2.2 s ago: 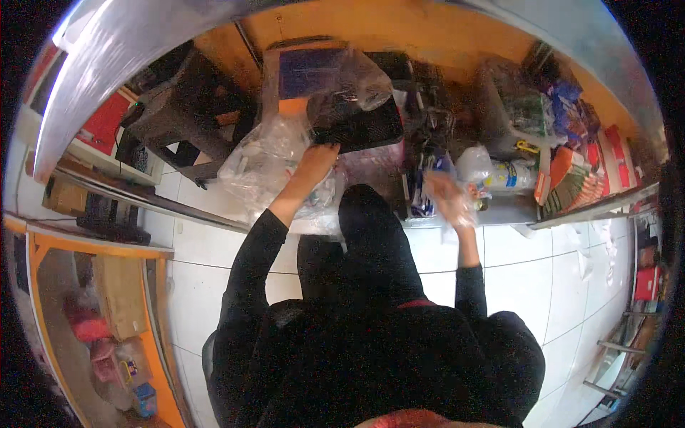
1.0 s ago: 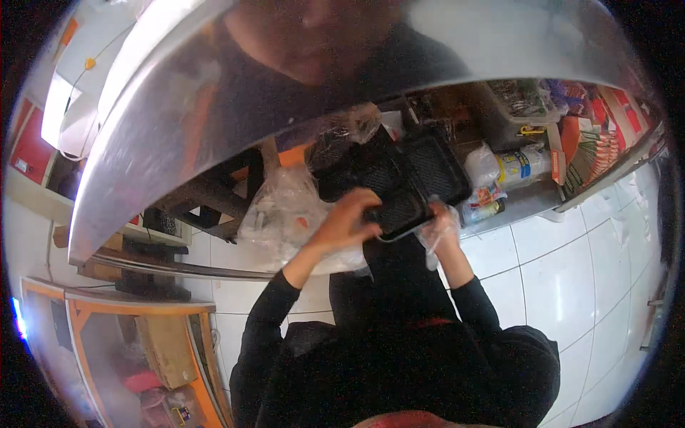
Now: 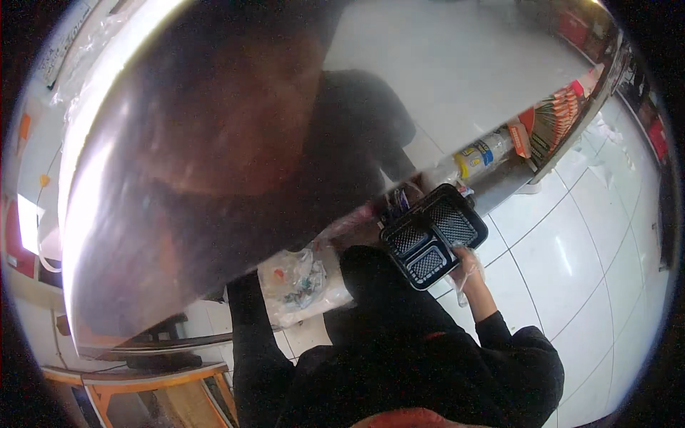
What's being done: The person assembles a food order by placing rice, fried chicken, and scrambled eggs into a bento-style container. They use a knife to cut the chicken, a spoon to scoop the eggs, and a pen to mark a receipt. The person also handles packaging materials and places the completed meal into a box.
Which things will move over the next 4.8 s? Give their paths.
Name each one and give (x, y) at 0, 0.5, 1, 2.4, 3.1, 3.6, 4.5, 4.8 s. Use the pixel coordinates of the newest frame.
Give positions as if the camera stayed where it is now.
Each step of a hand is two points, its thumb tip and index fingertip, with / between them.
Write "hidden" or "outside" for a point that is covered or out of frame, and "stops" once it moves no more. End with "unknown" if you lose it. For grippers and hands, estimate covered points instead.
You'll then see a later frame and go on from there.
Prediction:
black plastic compartment tray: (433, 235) (438, 236) (424, 260) (454, 259) (456, 244) (532, 284) (615, 371) hidden
large blue and orange meal box: hidden hidden hidden hidden (291, 236) (461, 284) hidden hidden
plastic bag of flat blue boxes: (255, 179) (257, 171) (238, 196) hidden (256, 195) hidden hidden hidden
left hand: (223, 206)/(227, 205) (252, 196)/(255, 195) (255, 195)/(254, 189) (224, 186)/(218, 183) (273, 278)/(278, 263) (378, 334)/(380, 315) unknown
right hand: (452, 246)/(449, 244) (457, 249)/(453, 246) (451, 267)/(446, 261) (470, 268)/(468, 264) (481, 250)/(473, 250) (542, 294)/(547, 277) unknown

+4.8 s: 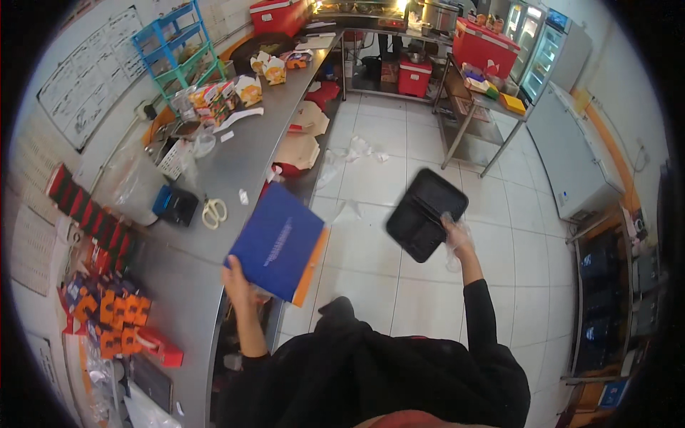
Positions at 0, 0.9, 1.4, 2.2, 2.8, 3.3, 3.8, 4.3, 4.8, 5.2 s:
black plastic compartment tray: (426, 214) (398, 91) (388, 60) (351, 35) (326, 20) (326, 20) (326, 20) (317, 23) (325, 15) (320, 33)
large blue and orange meal box: (280, 244) (328, 32) (314, 56) (317, 21) (321, 11) (319, 19) (334, 40) (321, 42) (307, 34) (307, 38)
left hand: (233, 253)/(240, 248) (288, 27)/(286, 25) (292, 51)/(286, 57) (312, 28)/(299, 30) (313, 20)/(312, 12) (321, 29)/(318, 34) (344, 49)/(341, 56) (337, 47)/(336, 58) (315, 43)/(311, 50) (311, 47)/(309, 55)
right hand: (447, 221)/(448, 216) (452, 190)/(452, 193) (400, 56)/(400, 62) (327, 22)/(326, 28) (341, 22)/(336, 22) (316, 17)/(305, 7) (327, 45)/(326, 51) (327, 38)/(323, 38) (334, 28)/(329, 28) (331, 45)/(329, 46)

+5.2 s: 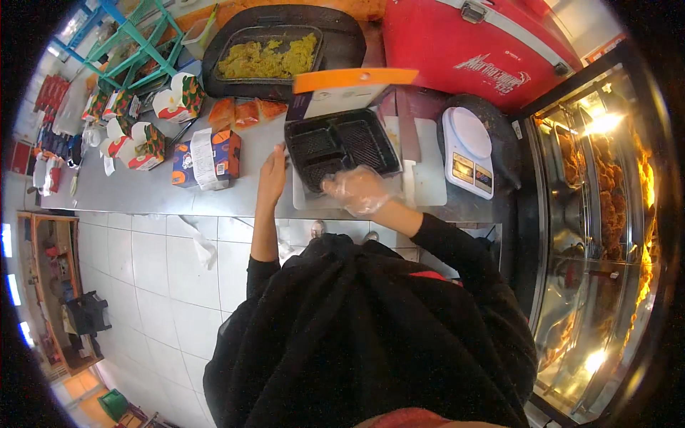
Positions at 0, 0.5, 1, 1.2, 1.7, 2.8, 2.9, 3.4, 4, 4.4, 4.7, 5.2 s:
large blue and orange meal box: (342, 116) (332, 103) stops
purple and white paper carton: hidden hidden outside outside outside outside outside (474, 422) (476, 421) (476, 421) (476, 421) hidden
left hand: (274, 147)/(285, 147) (407, 224)/(392, 229) (451, 364)/(433, 362) (452, 419)/(447, 419) outside (454, 422)/(481, 413) (455, 421)/(481, 411) (452, 415)/(473, 405) outside outside outside outside
right hand: (336, 191)/(334, 186) (445, 241)/(447, 232) outside outside outside outside outside outside outside outside outside outside

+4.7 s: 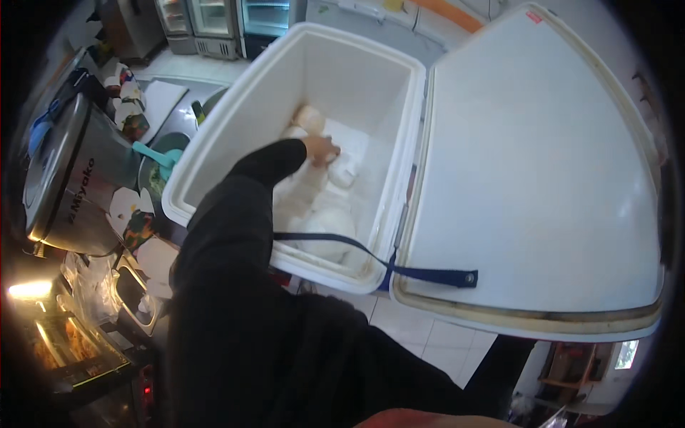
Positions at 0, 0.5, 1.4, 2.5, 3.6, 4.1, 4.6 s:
red cooler lid: (535, 177) (511, 99) hidden hidden hidden hidden hidden
wrapped white rice ball: (327, 152) (262, 31) outside outside outside stops
left hand: (313, 166)/(336, 153) (173, 51)/(244, 13) outside outside outside outside outside
right hand: (500, 207)/(497, 189) (392, 47)/(391, 30) outside outside outside outside outside

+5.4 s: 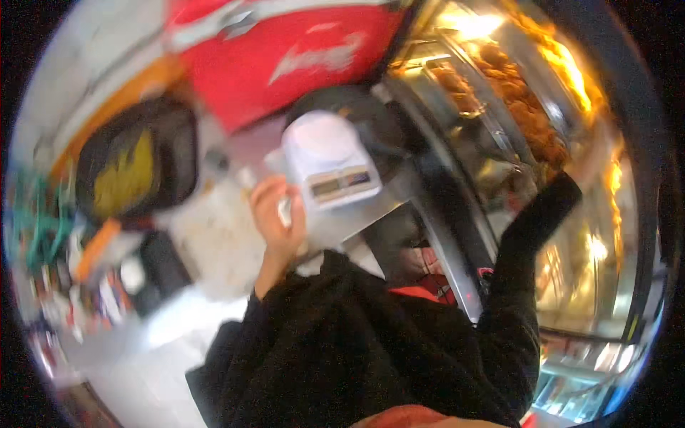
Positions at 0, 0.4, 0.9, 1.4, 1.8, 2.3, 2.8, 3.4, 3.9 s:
fried chicken fillet: hidden (466, 67) (231, 243) stops
white-handled knife: (268, 199) (268, 199) (282, 198) (290, 228) (245, 241) (259, 248) (255, 241) (258, 240) (262, 234)
left hand: (291, 198)/(277, 188) (177, 256)/(160, 250) (172, 269)/(157, 261) (173, 268)/(158, 264) (172, 256)/(158, 252) (206, 205)/(191, 195) (186, 195)/(175, 195) (196, 195)/(184, 196) (205, 185)/(193, 187)
right hand: (557, 96)/(571, 95) (439, 108)/(460, 74) (282, 239)/(291, 213) (319, 248)/(314, 228) (294, 271)/(305, 264) (304, 259)/(314, 248) (308, 253)/(315, 242) (314, 252)/(312, 244) (313, 247)/(313, 238)

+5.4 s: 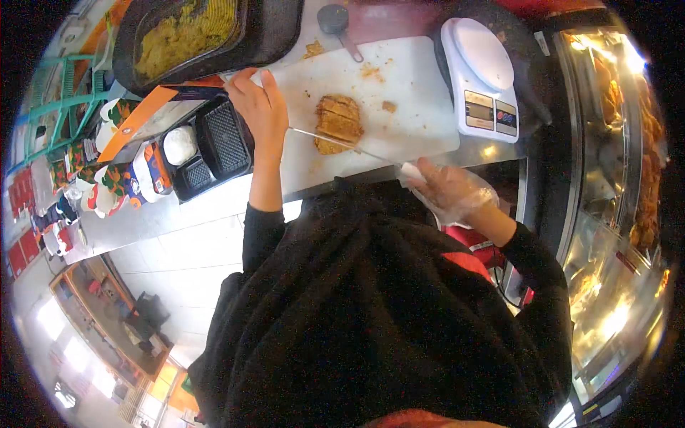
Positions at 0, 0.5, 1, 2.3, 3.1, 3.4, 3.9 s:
black plastic compartment tray: (208, 148) (208, 148) (208, 148) (197, 160) (189, 158) stops
large blue and orange meal box: (177, 120) (177, 120) (177, 120) (194, 104) (157, 134) stops
fried chicken fillet: (338, 124) (338, 124) (338, 124) (228, 151) stops
white-handled knife: (351, 148) (350, 153) (416, 107) (313, 110) stops
black mesh food cover: (203, 39) (203, 39) (203, 39) (203, 39) (184, 20) outside outside
left hand: (274, 76)/(257, 73) (285, 89)/(270, 89) (243, 131)/(230, 123) (213, 180)/(188, 183) (77, 119)/(61, 125) (140, 62)/(142, 34) unknown
right hand: (412, 181)/(422, 169) (407, 185)/(412, 171) (443, 175)/(455, 159) (238, 141)/(223, 126) (257, 57)/(255, 52) outside (355, 30)/(373, 23)

